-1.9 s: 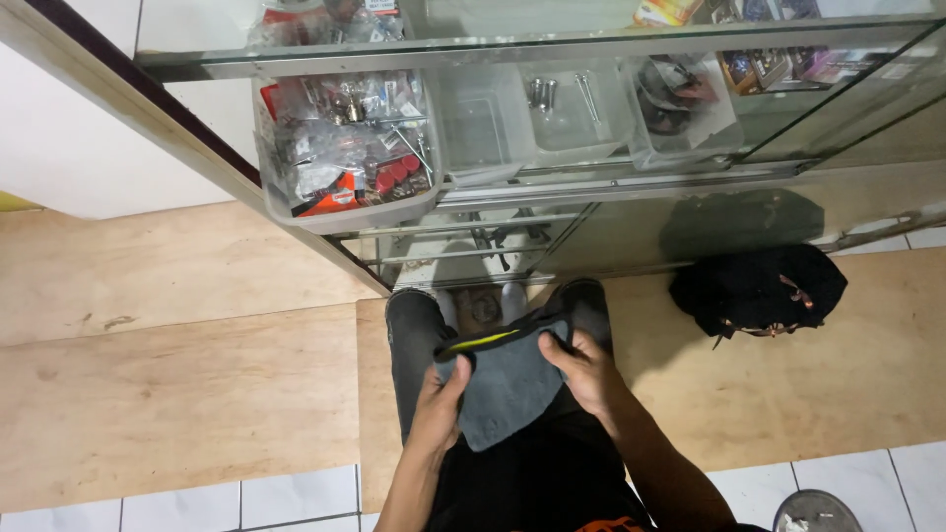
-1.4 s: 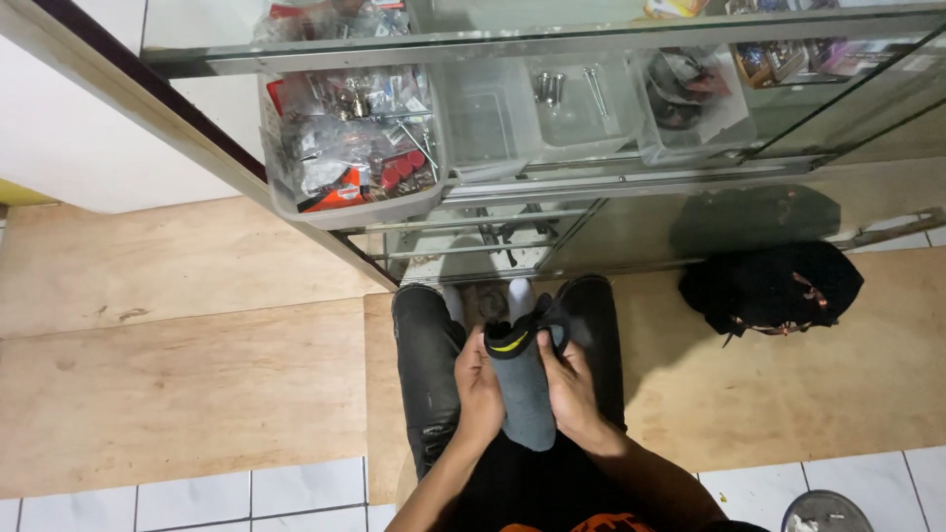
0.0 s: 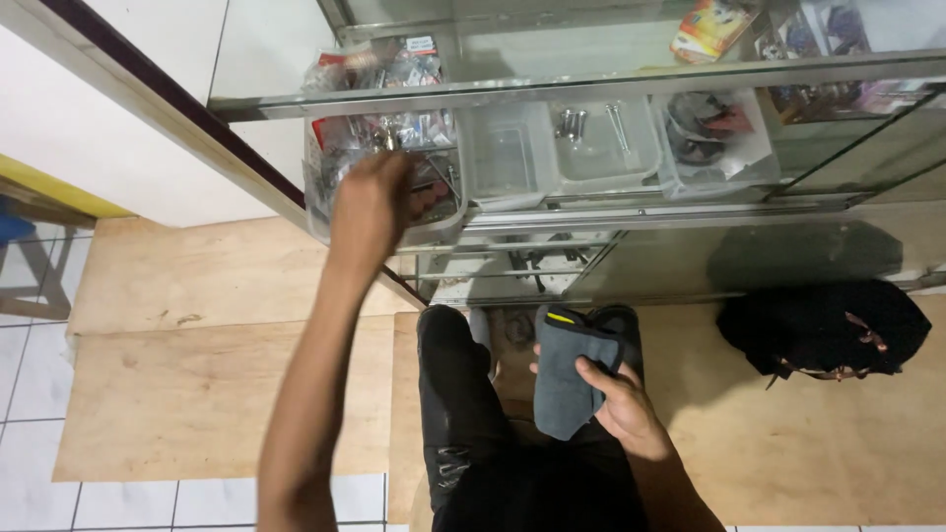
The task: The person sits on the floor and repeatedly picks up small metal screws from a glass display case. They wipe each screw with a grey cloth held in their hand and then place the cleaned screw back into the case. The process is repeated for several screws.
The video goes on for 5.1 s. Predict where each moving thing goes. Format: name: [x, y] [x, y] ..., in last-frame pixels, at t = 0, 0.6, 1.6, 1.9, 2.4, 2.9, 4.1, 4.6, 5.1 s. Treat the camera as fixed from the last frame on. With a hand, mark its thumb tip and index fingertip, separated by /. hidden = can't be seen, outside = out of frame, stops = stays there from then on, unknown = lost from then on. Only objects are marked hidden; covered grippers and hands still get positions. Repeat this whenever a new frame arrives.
grey cloth with yellow and black trim: [571, 372] [585, 380] [548, 349] [534, 387] [527, 384] [530, 384] [526, 396] [536, 378] [563, 349]
long silver screw: hidden hidden [512, 371] hidden hidden hidden [518, 346] [500, 354] [482, 362]
left hand: [421, 172]/[412, 176] [407, 128]/[402, 127] [508, 382]/[528, 387] [505, 393]/[522, 404] [507, 394]/[524, 396] [501, 389]/[522, 388] [516, 406]/[523, 395] [512, 398]/[533, 394] [491, 376]/[503, 366]
right hand: [579, 366]/[561, 330] [594, 372]/[571, 341] [539, 344]/[544, 329] [511, 393]/[518, 382] [508, 402]/[511, 395] [514, 402]/[514, 395] [499, 418]/[512, 395] [506, 377]/[532, 357] [562, 362]/[561, 337]

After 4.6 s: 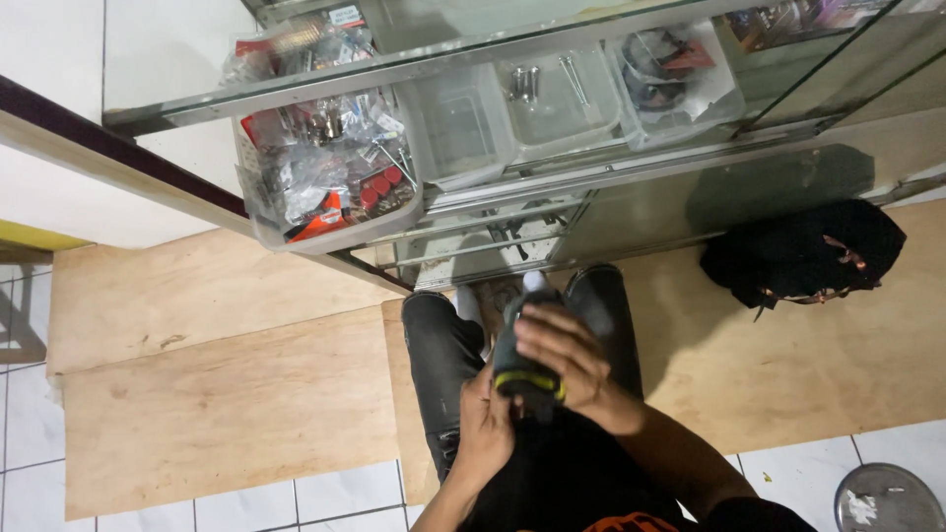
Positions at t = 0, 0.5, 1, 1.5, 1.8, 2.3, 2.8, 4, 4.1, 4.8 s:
grey cloth with yellow and black trim: [525, 355] [551, 320] [505, 367] [556, 346] [520, 371] [526, 367] [548, 326] [525, 394] [541, 384] [542, 379]
long silver screw: [485, 337] [468, 347] [455, 349] [462, 349] [457, 344] [464, 356] [531, 389] [437, 361] [443, 358] [450, 359]
left hand: [503, 380]/[525, 371] [479, 360]/[490, 349] [487, 364]/[481, 353] [484, 351]/[485, 347] [471, 350]/[478, 348] [496, 369]/[501, 370] [533, 405]/[541, 418] [440, 364]/[450, 357] [447, 362]/[454, 355] [450, 359]/[452, 354]
right hand: [496, 359]/[517, 335] [552, 333]/[547, 308] [494, 383]/[497, 368] [545, 350]/[555, 323] [507, 395]/[511, 370] [501, 381]/[508, 346] [518, 349]/[535, 323] [509, 427]/[513, 396] [517, 403]/[536, 376] [522, 401]/[538, 382]

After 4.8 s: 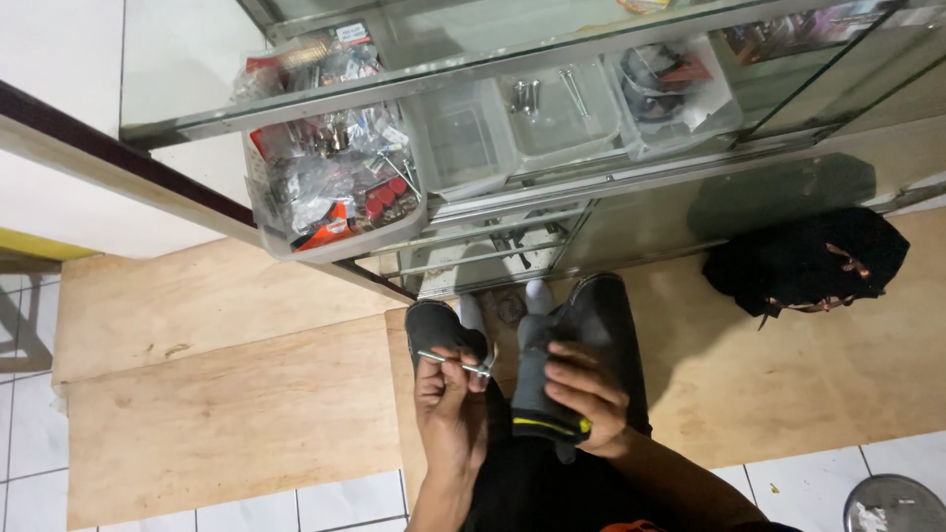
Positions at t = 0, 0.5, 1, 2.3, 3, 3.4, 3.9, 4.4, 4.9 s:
grey cloth with yellow and black trim: [545, 384] [539, 381] [537, 395] [554, 395] [546, 349] [558, 325] [550, 328] [554, 320] [564, 321]
long silver screw: [454, 364] [458, 365] [460, 362] hidden hidden [523, 354] [508, 370] [518, 359] [522, 368]
left hand: [454, 364]/[456, 359] [457, 365]/[460, 361] [462, 360]/[476, 361] [527, 400]/[531, 402] [526, 379]/[532, 377] [513, 378]/[526, 386] [505, 379]/[520, 401] [499, 384]/[514, 402] [500, 393]/[508, 413]
right hand: [526, 406]/[541, 388] [521, 408]/[534, 385] [517, 420]/[526, 388] [532, 429]/[547, 401] [527, 372]/[531, 344] [547, 342]/[550, 321] [513, 350]/[534, 322] [528, 320]/[540, 298] [544, 328]/[545, 298]

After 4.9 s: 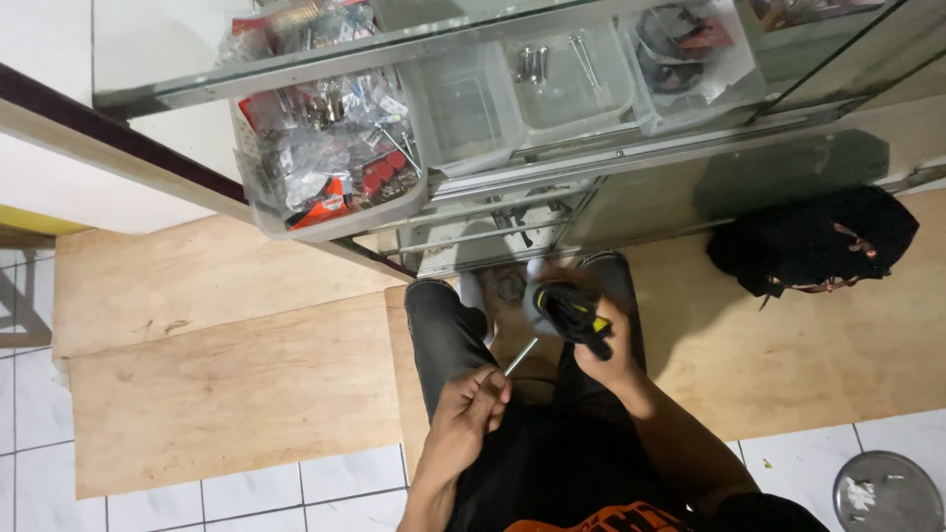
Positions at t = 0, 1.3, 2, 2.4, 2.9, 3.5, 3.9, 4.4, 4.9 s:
grey cloth with yellow and black trim: [565, 310] [544, 329] [543, 353] [551, 326] [554, 345] [537, 354] [543, 360] [556, 338] [586, 322]
long silver screw: [520, 358] [502, 372] [506, 371] [509, 370] [516, 370] [512, 365] [503, 363] [494, 355] [538, 153]
left hand: [498, 383]/[506, 403] [501, 386]/[515, 389] [508, 386]/[523, 386] [503, 388]/[519, 398] [510, 386]/[523, 395] [507, 376]/[524, 386] [498, 370]/[516, 376] [498, 359]/[508, 358] [545, 165]/[539, 168]
right hand: [543, 317]/[545, 286] [512, 337]/[529, 322] [510, 372]/[530, 354] [541, 329]/[544, 311] [576, 349]/[537, 322] [535, 367]/[529, 342] [541, 392]/[536, 332] [566, 353]/[562, 331] [588, 334]/[581, 321]

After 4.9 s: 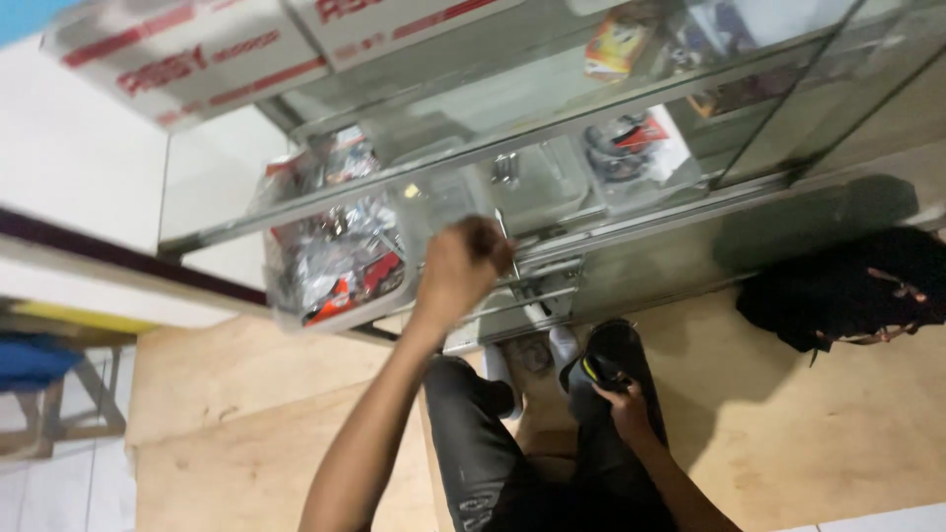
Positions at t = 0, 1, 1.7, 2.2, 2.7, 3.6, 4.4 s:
grey cloth with yellow and black trim: [599, 378] [588, 390] [600, 381] [608, 366] [610, 365] [554, 376] [514, 396]
long silver screw: [504, 233] hidden [540, 159] stops
long silver screw: [359, 257] [359, 257] [359, 257] [336, 262] [313, 267] [446, 433] [460, 441]
left hand: [506, 246]/[503, 247] [516, 161]/[513, 161] [440, 319]/[449, 298] [395, 234]/[393, 229] [331, 284]/[331, 263] [477, 431]/[486, 427] [493, 441]/[500, 452]
right hand: [601, 392]/[593, 378] [588, 404]/[586, 388] [598, 395]/[596, 378] [604, 386]/[600, 376] [603, 389]/[599, 380] [576, 407]/[560, 378] [496, 405]/[494, 386]

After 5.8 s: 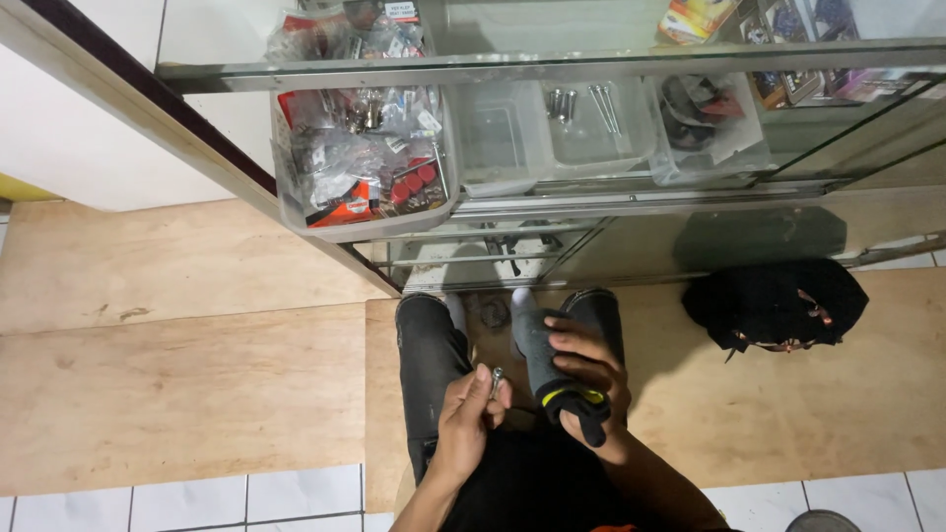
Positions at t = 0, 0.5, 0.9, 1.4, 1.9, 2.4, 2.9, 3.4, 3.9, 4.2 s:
grey cloth with yellow and black trim: [559, 374] [560, 370] [512, 374] [534, 374] [544, 372] [557, 352] [498, 369] [531, 387] [531, 416] [568, 381]
long silver screw: [495, 381] [485, 376] [489, 375] [494, 373] [499, 371] [476, 366] [478, 360] [479, 354] [470, 363] [471, 361]
left hand: [481, 367]/[507, 406] [510, 388]/[501, 402] [494, 394]/[507, 372] [498, 381]/[515, 395] [489, 387]/[508, 389] [464, 364]/[485, 361] [440, 347]/[485, 310] [464, 344]/[502, 313] [447, 339]/[485, 334] [462, 354]/[476, 364]
right hand: [542, 381]/[556, 364] [546, 370]/[556, 354] [496, 394]/[500, 372] [513, 406]/[522, 384] [514, 393]/[533, 370] [552, 350]/[549, 339] [476, 395]/[468, 375] [521, 391]/[520, 366] [552, 420]/[514, 403] [559, 386]/[551, 359]

